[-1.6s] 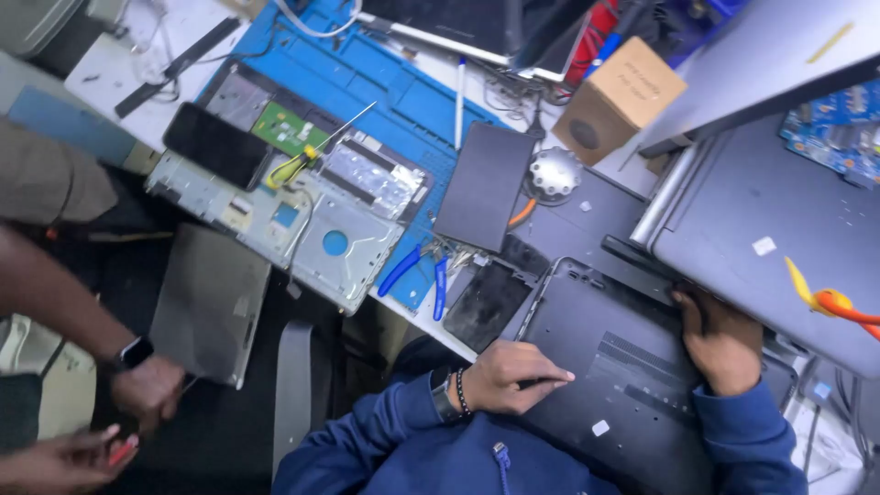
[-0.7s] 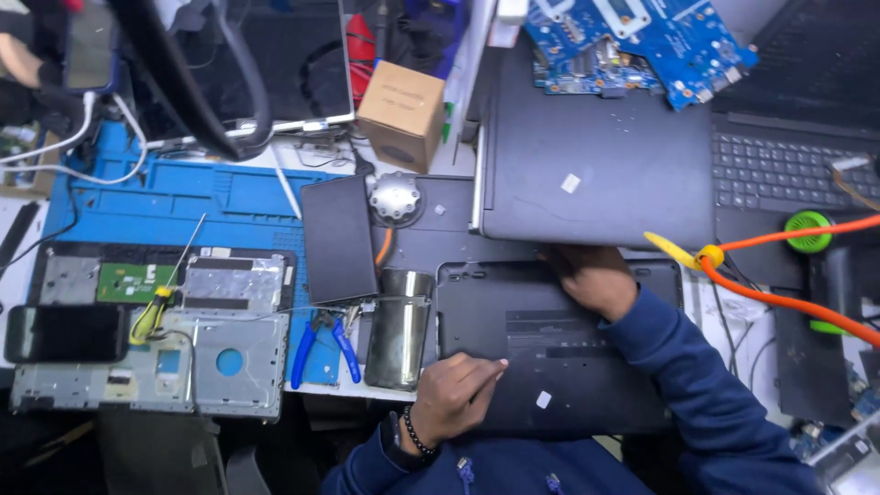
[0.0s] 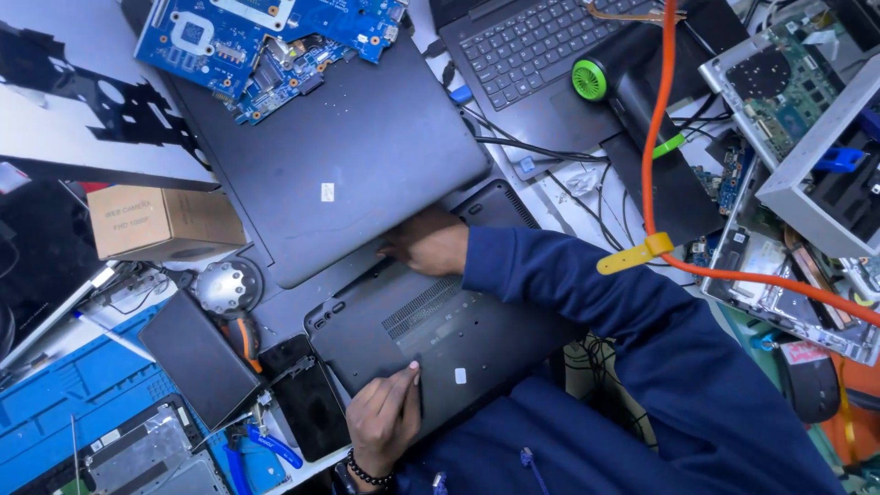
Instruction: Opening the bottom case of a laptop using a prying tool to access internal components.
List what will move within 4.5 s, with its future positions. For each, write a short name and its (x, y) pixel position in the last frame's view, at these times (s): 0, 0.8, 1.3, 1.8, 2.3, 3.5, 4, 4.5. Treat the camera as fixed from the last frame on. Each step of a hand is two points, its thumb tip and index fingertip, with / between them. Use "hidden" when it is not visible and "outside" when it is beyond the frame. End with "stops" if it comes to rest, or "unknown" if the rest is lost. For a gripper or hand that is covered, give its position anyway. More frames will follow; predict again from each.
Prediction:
black HP laptop: (433, 325) (433, 325) (433, 325) (443, 322) (441, 318) (445, 365) (446, 436) (443, 414)
left hand: (415, 376)/(416, 366) (413, 435)/(414, 427) (398, 452)/(379, 494) (325, 327)/(302, 304) (330, 278)/(319, 298) (296, 319)/(314, 346) outside/(301, 465) outside/(325, 456)
right hand: (380, 254)/(381, 243) (462, 218)/(459, 204) (466, 199)/(469, 180) (473, 201)/(479, 185) (468, 194)/(481, 188) (505, 205)/(522, 233) (602, 282)/(591, 304) (662, 352)/(621, 332)

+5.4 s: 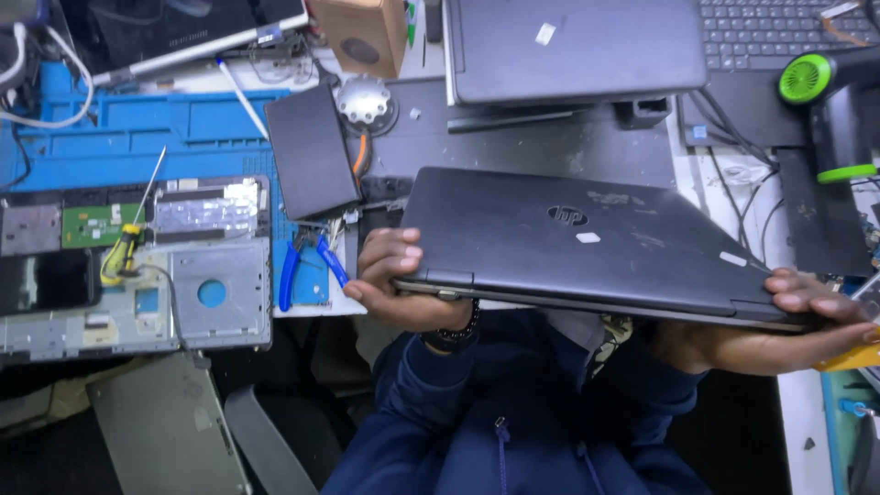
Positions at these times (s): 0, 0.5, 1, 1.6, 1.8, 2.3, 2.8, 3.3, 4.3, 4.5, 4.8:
black HP laptop: (584, 245) (584, 229) (589, 219) (586, 225) (588, 224) (571, 225) (627, 269) (591, 252) (551, 233) (547, 236) (556, 239)
left hand: (351, 296)/(418, 264) (330, 255)/(343, 214) (314, 219)/(335, 194) (290, 233)/(345, 246) (304, 213)/(347, 180) (335, 266)/(392, 216) (389, 175)/(417, 226) (445, 133)/(442, 179) (437, 118)/(415, 155) (437, 122)/(421, 156) (443, 122)/(416, 160)
right hand: (867, 336)/(802, 315) (856, 326)/(857, 281) (879, 295)/outside (870, 262)/outside outside/(857, 250) (862, 288)/(797, 258) outside/(869, 260) (778, 122)/(787, 173) (685, 100)/(702, 144) (680, 108)/(680, 149) (680, 114)/(700, 158)

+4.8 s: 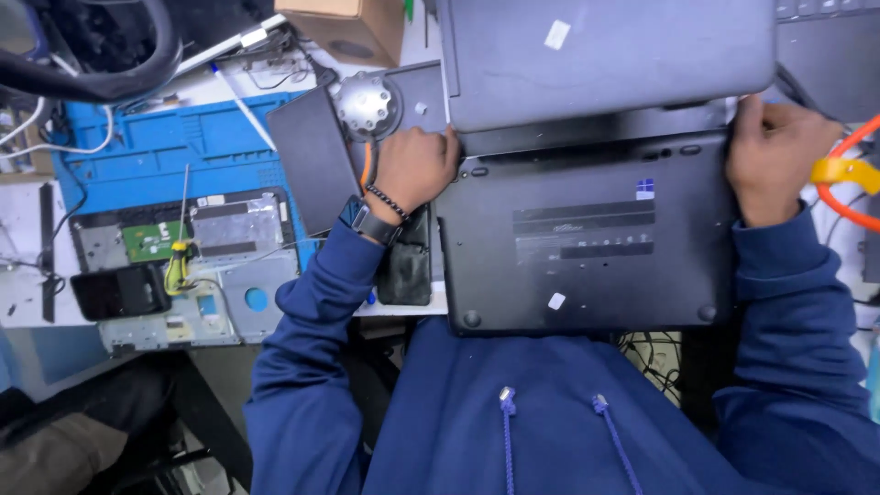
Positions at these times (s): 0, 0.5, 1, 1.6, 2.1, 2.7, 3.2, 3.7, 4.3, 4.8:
left hand: (454, 130)/(429, 169) (455, 131)/(434, 167) (464, 142)/(472, 175) (541, 242)/(524, 278) (560, 243)/(540, 272) (524, 202)/(557, 223) (533, 184)/(581, 179) (467, 238)/(480, 241) (484, 239)/(486, 239) (481, 239)/(485, 240)
right hand: (750, 91)/(767, 151) (743, 92)/(735, 119) outside (755, 42)/(746, 67) outside (668, 181)/(670, 184) (572, 283)/(564, 266) (798, 33)/(791, 34) (749, 123)/(764, 120) (741, 126)/(760, 125)

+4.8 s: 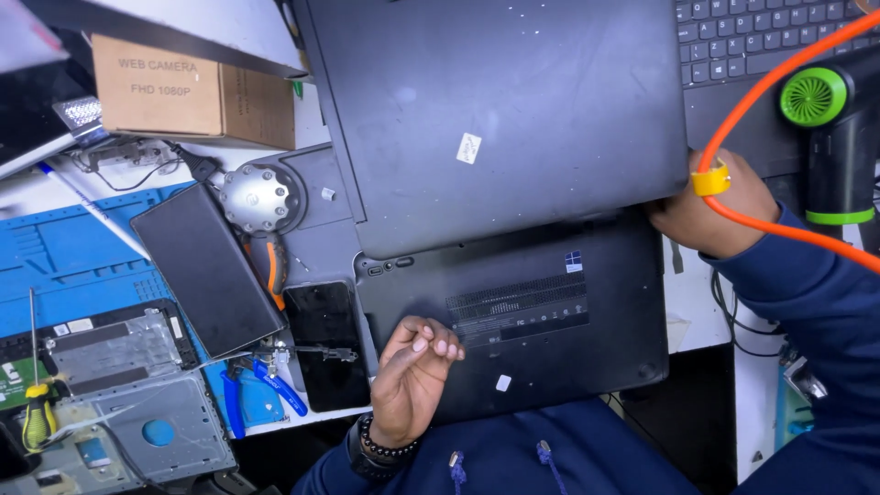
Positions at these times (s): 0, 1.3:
right hand: (661, 177)/(679, 178) (675, 170)/(691, 159)

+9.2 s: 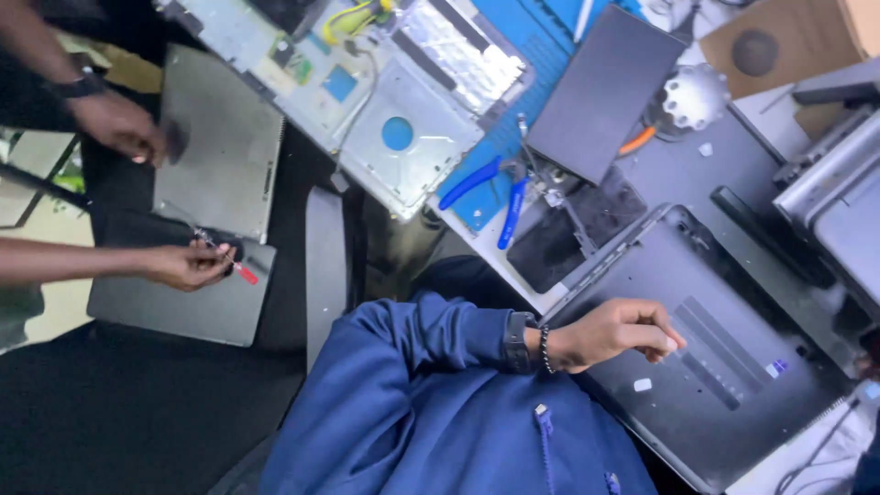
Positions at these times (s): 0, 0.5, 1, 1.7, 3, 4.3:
left hand: (675, 344)/(679, 337) (667, 355)/(673, 355) (662, 349)/(664, 353) (704, 398)/(710, 403) (733, 365)/(732, 363) (743, 414)/(759, 400)

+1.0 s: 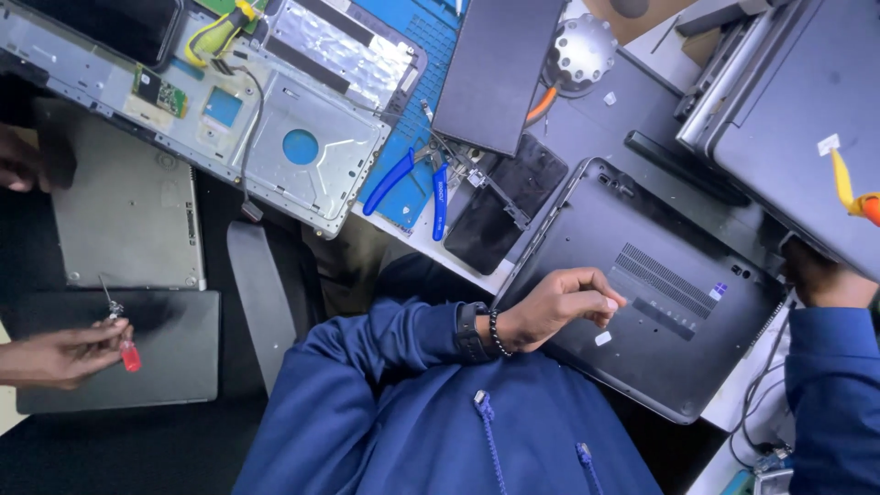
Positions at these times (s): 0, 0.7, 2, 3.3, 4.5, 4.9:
left hand: (611, 304)/(614, 308) (655, 344)/(661, 347) (672, 306)/(671, 305) (690, 352)/(701, 335) (680, 320)/(677, 315) (677, 316)/(674, 310)
right hand: (787, 249)/(822, 222) (740, 326)/(739, 326) (652, 311)/(654, 305) (675, 329)/(669, 326) (787, 290)/(798, 279) (747, 286)/(751, 286)

